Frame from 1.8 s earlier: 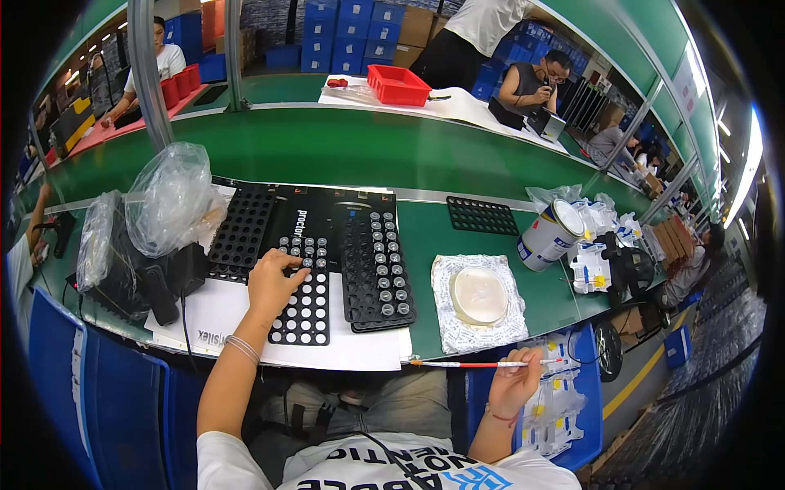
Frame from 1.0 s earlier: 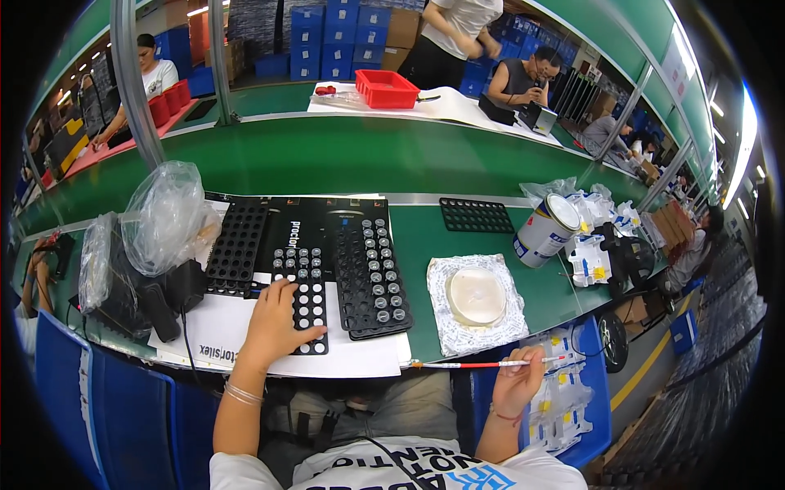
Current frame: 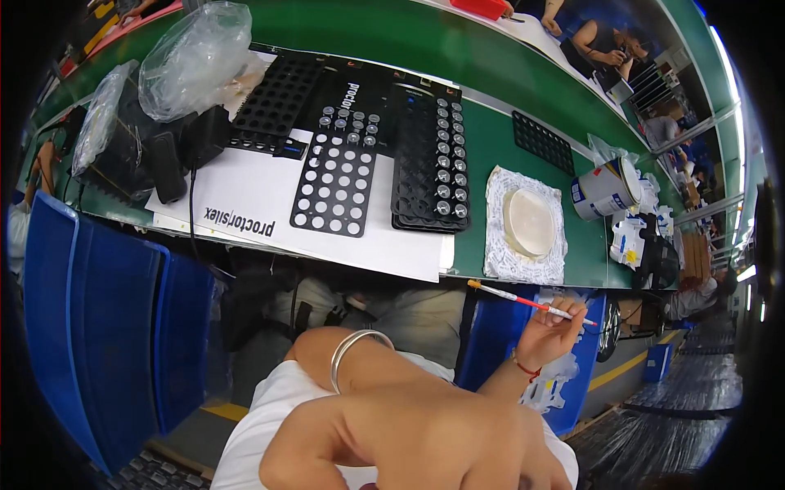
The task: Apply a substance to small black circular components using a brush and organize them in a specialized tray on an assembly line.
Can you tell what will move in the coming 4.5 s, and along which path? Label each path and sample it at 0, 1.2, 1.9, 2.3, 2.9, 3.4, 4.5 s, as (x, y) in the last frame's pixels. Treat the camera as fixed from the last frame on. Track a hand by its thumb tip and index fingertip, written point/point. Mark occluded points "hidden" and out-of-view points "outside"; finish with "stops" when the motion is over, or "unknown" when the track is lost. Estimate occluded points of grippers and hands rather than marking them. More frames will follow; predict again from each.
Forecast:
red and white paintbrush: (531, 304) (555, 301) (561, 293) (563, 293) (551, 298) (507, 313) (510, 312)
small black round component: (443, 207) (438, 210) (440, 324) (434, 306) (418, 282) (409, 279) (407, 277)
left hand: outside (433, 223)/(427, 209) (441, 335)/(437, 319) (433, 318)/(432, 301) (415, 295)/(414, 274) (406, 291)/(402, 273) (400, 284)/(399, 273)
right hand: (585, 312)/(571, 315) (598, 323)/(586, 323) (582, 313)/(571, 309) (587, 313)/(575, 309) (600, 326)/(586, 321) (577, 323)/(558, 324) (572, 326)/(559, 324)

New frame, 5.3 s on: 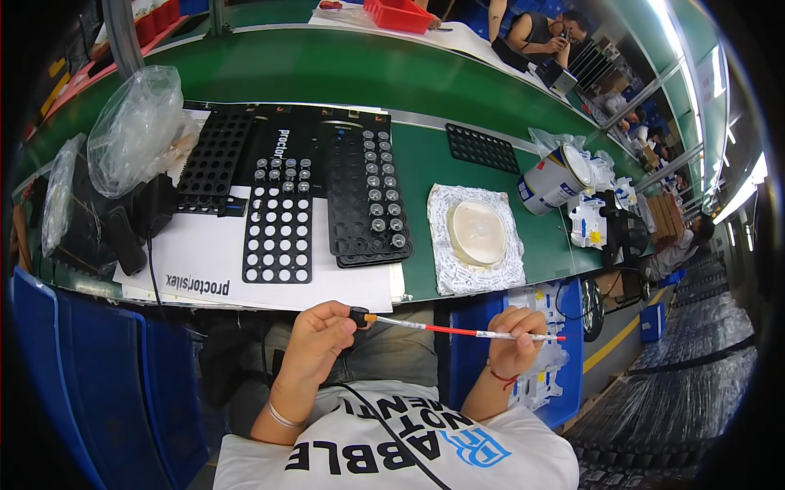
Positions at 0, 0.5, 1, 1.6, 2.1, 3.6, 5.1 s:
red and white paintbrush: (466, 332) (478, 324) hidden hidden (496, 314) (525, 295) (455, 324)
small black round component: (359, 316) (309, 286) (271, 184) stops
small black round component: (378, 224) (378, 224) (378, 224) (378, 224) (378, 224) (367, 273) (349, 310)
left hand: (350, 322)/(350, 313) (305, 295)/(307, 269) (269, 196)/(260, 185) (264, 199)/(258, 191) (264, 201)/(262, 194) (361, 280)/(353, 266) (346, 321)/(341, 309)

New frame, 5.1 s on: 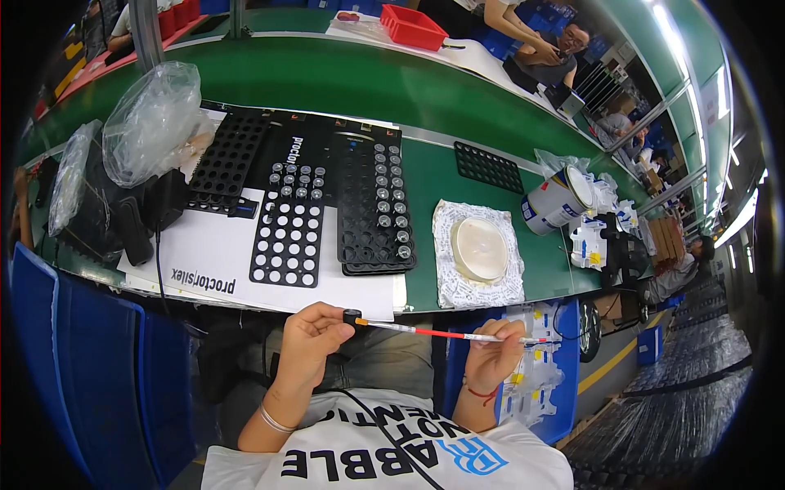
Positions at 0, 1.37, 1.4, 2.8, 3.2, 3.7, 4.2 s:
red and white paintbrush: (454, 336) (453, 342) (453, 342) (478, 327) (497, 313) (537, 313) (525, 311)
small black round component: (352, 316) (354, 323) (354, 323) (268, 189) hidden hidden hidden
small black round component: (384, 220) (384, 220) (384, 220) (384, 220) (384, 220) (378, 221) (357, 290)
left hand: (349, 326)/(345, 315) (344, 325)/(346, 322) (344, 326)/(346, 322) (269, 199)/(260, 190) (326, 221)/(318, 202) (373, 231)/(365, 218) (358, 299)/(345, 286)
right hand: (522, 335)/(502, 336) (514, 348)/(505, 345) (514, 348)/(505, 346) (532, 339)/(521, 337) (544, 332)/(533, 330) (556, 330)/(548, 327) (547, 324)/(535, 322)

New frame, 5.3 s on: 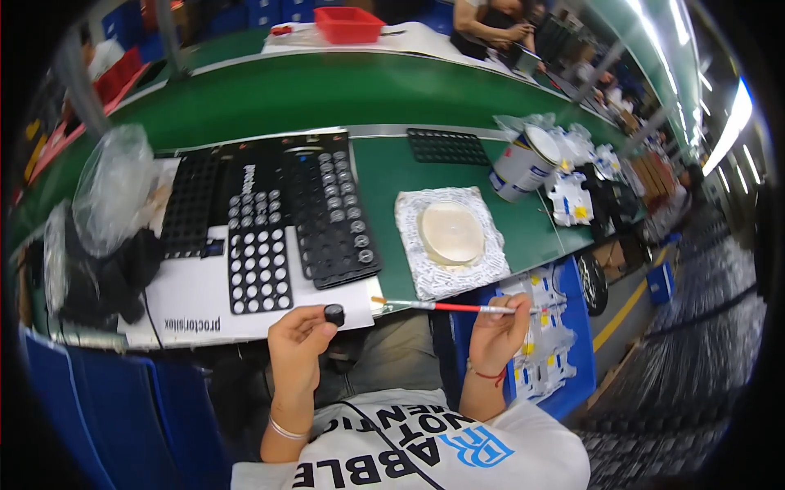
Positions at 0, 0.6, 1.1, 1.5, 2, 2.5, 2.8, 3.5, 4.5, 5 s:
red and white paintbrush: (456, 307) (438, 320) (449, 314) (441, 331) (442, 329) (468, 311) (468, 309) (474, 304) (479, 298) (491, 282)
small black round component: (334, 315) (326, 321) (325, 319) (327, 319) (327, 322) (271, 260) (273, 228) (275, 231) (276, 232) hidden
left hand: (332, 328)/(325, 310) (322, 331)/(318, 313) (319, 327)/(323, 315) (319, 325)/(319, 315) (313, 327)/(324, 318) (275, 273)/(272, 257) (273, 239)/(263, 228) (273, 242)/(264, 234) (275, 243)/(267, 236) (296, 238)/(285, 228)
right hand: (530, 303)/(514, 308) (516, 308)/(494, 314) (525, 312)/(504, 314) (516, 329)/(502, 325) (512, 329)/(499, 326) (533, 320)/(520, 318) (535, 319)/(522, 318) (537, 313)/(525, 313) (543, 308)/(529, 309) (544, 298)/(531, 297)

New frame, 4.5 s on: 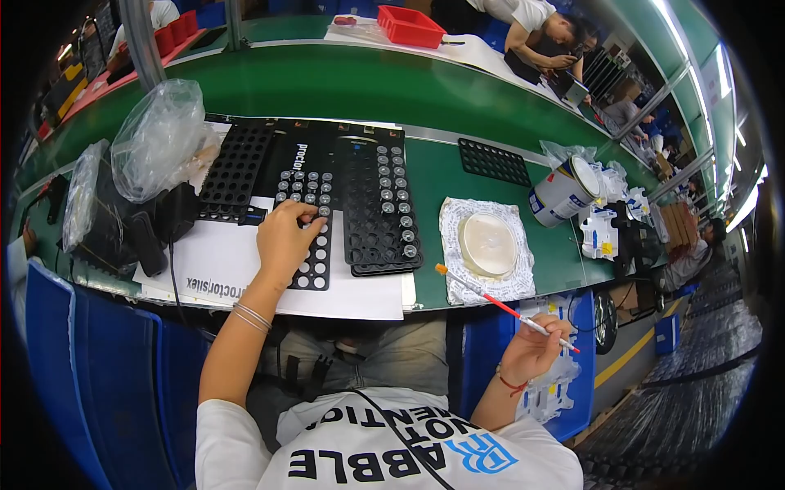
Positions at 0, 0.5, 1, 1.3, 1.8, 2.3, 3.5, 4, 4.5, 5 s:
red and white paintbrush: (508, 310) (521, 297) (533, 301) (540, 305) (538, 303) (496, 330) (480, 331) (469, 338) (475, 336) (490, 330)
small black round component: (388, 207) (388, 207) (388, 207) (383, 217) (368, 313) (373, 308) (368, 310) (369, 312) (365, 317) (298, 211)
left hand: (320, 221)/(313, 213) (345, 220)/(336, 208) (383, 218)/(373, 207) (377, 229)/(366, 217) (368, 324)/(360, 308) (367, 319)/(367, 301) (360, 315)/(363, 306) (359, 318)/(363, 309) (354, 323)/(364, 313) (299, 222)/(296, 209)
right hand: (564, 330)/(552, 328) (566, 321)/(555, 318) (569, 324)/(556, 320) (566, 321)/(555, 317) (567, 316)/(554, 314) (564, 333)/(546, 335) (550, 338)/(535, 336) (525, 348)/(524, 341) (529, 344)/(528, 340) (546, 342)/(542, 338)

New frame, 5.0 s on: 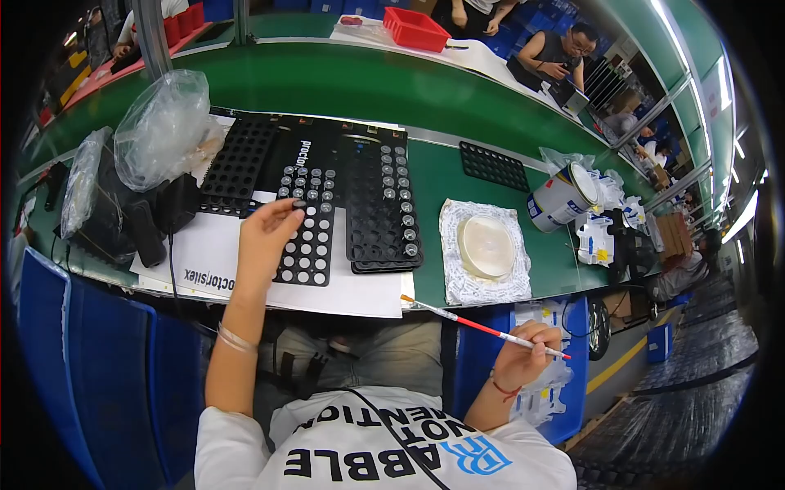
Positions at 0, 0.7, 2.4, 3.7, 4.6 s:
red and white paintbrush: (487, 330) (488, 325) hidden (533, 307) (512, 310)
small black round component: (299, 206) (309, 207) (309, 206) hidden (315, 205)
small black round component: (389, 194) (389, 194) (389, 194) (381, 211) (369, 309)
left hand: (300, 217)/(297, 204) (306, 216)/(297, 207) (309, 216)/(299, 207) (380, 222)/(370, 210) (370, 321)/(366, 301)

